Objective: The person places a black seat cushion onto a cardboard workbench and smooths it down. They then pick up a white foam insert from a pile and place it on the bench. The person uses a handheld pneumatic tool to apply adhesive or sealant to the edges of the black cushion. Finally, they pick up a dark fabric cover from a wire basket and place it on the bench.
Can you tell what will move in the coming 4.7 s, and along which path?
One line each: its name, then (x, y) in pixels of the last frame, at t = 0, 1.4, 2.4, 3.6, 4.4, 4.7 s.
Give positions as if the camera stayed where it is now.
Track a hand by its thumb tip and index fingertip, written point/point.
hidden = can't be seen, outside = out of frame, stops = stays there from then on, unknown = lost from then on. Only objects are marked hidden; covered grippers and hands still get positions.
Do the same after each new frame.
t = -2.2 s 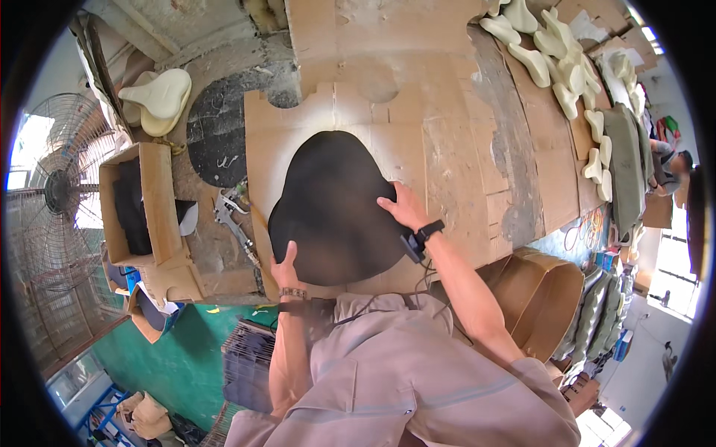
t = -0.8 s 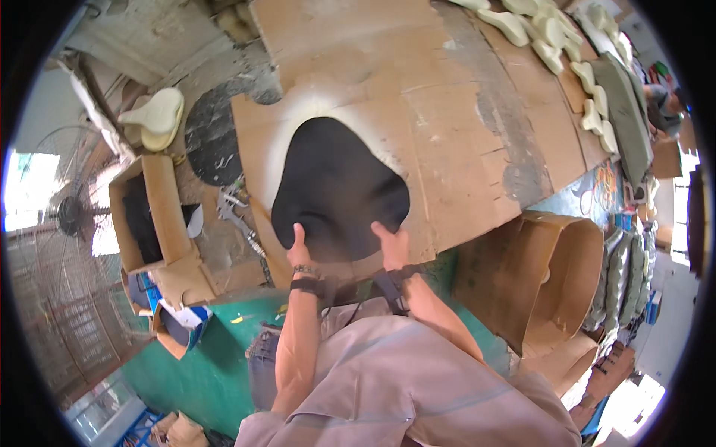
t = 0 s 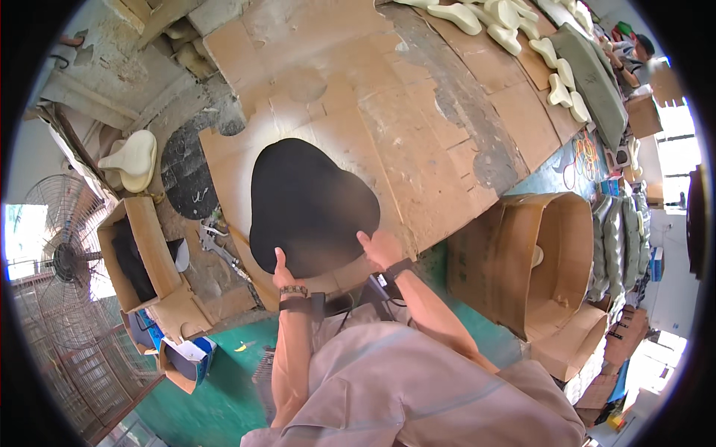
metal spray gun: (220, 249) (220, 249) (220, 249) (205, 284) (539, 322) (513, 348)
left hand: (276, 246)/(289, 247) (281, 246)/(282, 254) (272, 256)/(262, 260) (242, 313)/(227, 311) (331, 358)/(320, 352) (332, 341)/(327, 336)
right hand: (358, 235)/(371, 246) (349, 237)/(352, 233) (363, 240)/(367, 254) (273, 309)/(277, 277) (531, 327)/(528, 288) (513, 357)/(515, 321)

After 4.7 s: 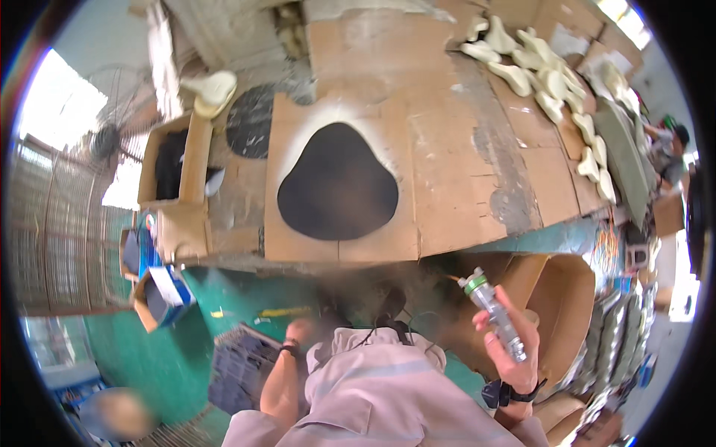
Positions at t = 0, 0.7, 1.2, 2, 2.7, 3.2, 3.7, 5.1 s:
metal spray gun: (493, 313) (433, 365) (422, 365) (399, 379) (432, 359) (430, 363) (443, 380) (459, 384)
left hand: (310, 325)/(307, 319) (313, 243)/(311, 214) (285, 268)/(285, 252) (288, 319)/(285, 314) (295, 320)/(293, 315) (290, 315)/(290, 310) (295, 310)/(295, 306) (302, 221)/(294, 212)
right hand: (491, 338)/(499, 291) (430, 380)/(444, 338) (423, 379)/(437, 339) (405, 391)/(414, 351) (425, 371)/(444, 334) (425, 380)/(436, 340) (443, 393)/(457, 357) (449, 393)/(468, 361)

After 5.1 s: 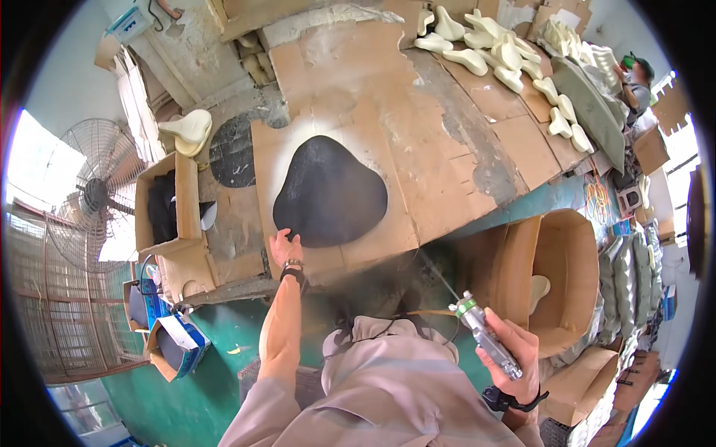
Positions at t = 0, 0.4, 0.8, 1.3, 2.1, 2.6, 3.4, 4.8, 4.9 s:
black saddle-shaped fabric cover: (329, 193) (320, 191) (380, 184) (394, 231) (354, 426) (258, 416) (264, 404) stops
metal spray gun: (487, 336) (491, 342) (477, 349) (485, 314) (405, 326) (329, 359) (302, 368) (372, 311) (375, 308)
left hand: (297, 239)/(287, 232) (280, 220)/(277, 219) (340, 161)/(350, 152) (321, 242)/(333, 228) (347, 412)/(349, 413) (263, 424)/(265, 426) (288, 415)/(299, 419) (355, 384)/(356, 383) (356, 384)/(355, 384)
right hand: (480, 352)/(488, 313) (482, 357)/(496, 321) (472, 372)/(495, 329) (482, 327)/(484, 300) (412, 335)/(389, 321) (333, 370)/(324, 350) (310, 371)/(295, 364) (380, 317)/(360, 305) (383, 315)/(363, 304)

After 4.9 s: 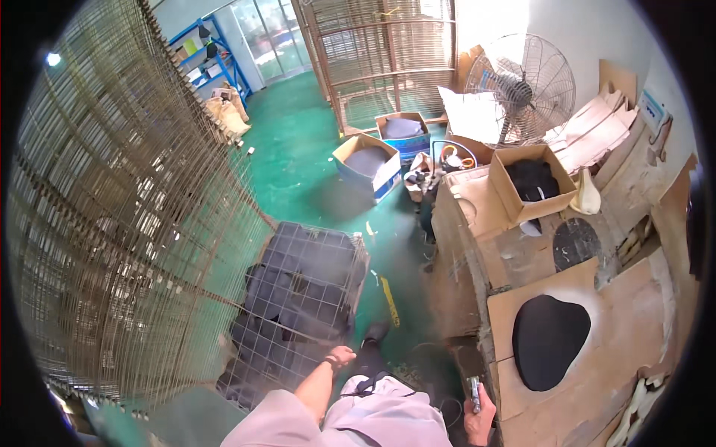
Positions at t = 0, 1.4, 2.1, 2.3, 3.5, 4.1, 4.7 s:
metal spray gun: (475, 394) outside outside outside outside outside outside
wire grid rack shelf: (294, 313) (342, 273) stops
left hand: (351, 357)/(349, 355) (373, 337)/(369, 338) (402, 325)/(402, 325) (397, 329)/(399, 326) (398, 328)/(398, 328) (399, 328)/(397, 331) (445, 315)/(449, 312)
right hand: (469, 401)/(478, 384) outside outside outside outside outside outside

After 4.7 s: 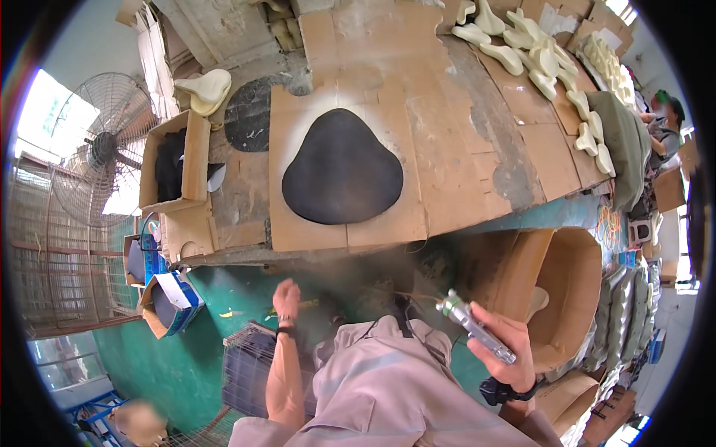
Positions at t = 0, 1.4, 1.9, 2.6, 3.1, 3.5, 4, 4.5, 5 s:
black saddle-shaped fabric cover: (342, 170) (242, 192) (283, 369) (215, 402) (246, 402) stops
metal spray gun: (475, 327) (469, 307) (374, 335) (246, 361) (252, 362) (272, 353) (314, 345) (329, 339) (327, 341)
wire grid rack shelf: (253, 371) (253, 371) (253, 371) (253, 371) (253, 371) (253, 371) (239, 379) (246, 371) (247, 372)
left hand: (294, 286)/(293, 280) (232, 254)/(237, 235) (275, 384)/(278, 381) (227, 423)/(226, 420) (267, 401)/(269, 398) (254, 345)/(244, 347) (242, 341)/(235, 340) (244, 345)/(242, 343) (260, 343)/(254, 341)
right hand: (474, 343)/(478, 306) (470, 321)/(466, 292) (384, 344)/(361, 329) (251, 368)/(243, 356) (258, 366)/(246, 357) (277, 359)/(266, 347) (320, 350)/(308, 336) (332, 348)/(327, 330) (332, 347)/(324, 333)

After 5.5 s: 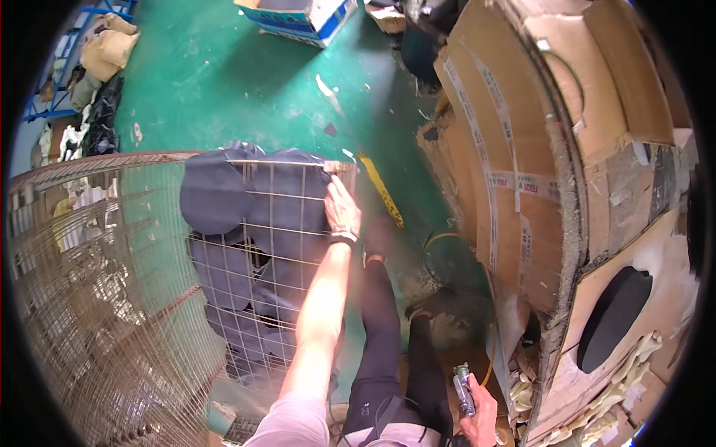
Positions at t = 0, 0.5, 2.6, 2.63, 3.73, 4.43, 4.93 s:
metal spray gun: (464, 390) outside hidden hidden hidden outside outside
left hand: (343, 199)/(334, 181) (376, 279)/(368, 284) (473, 279)/(476, 257) (450, 276)/(448, 257) (426, 282)/(426, 266) (496, 278)/(496, 265) (586, 284)/(596, 272)
right hand: (463, 405)/(472, 376) outside unknown

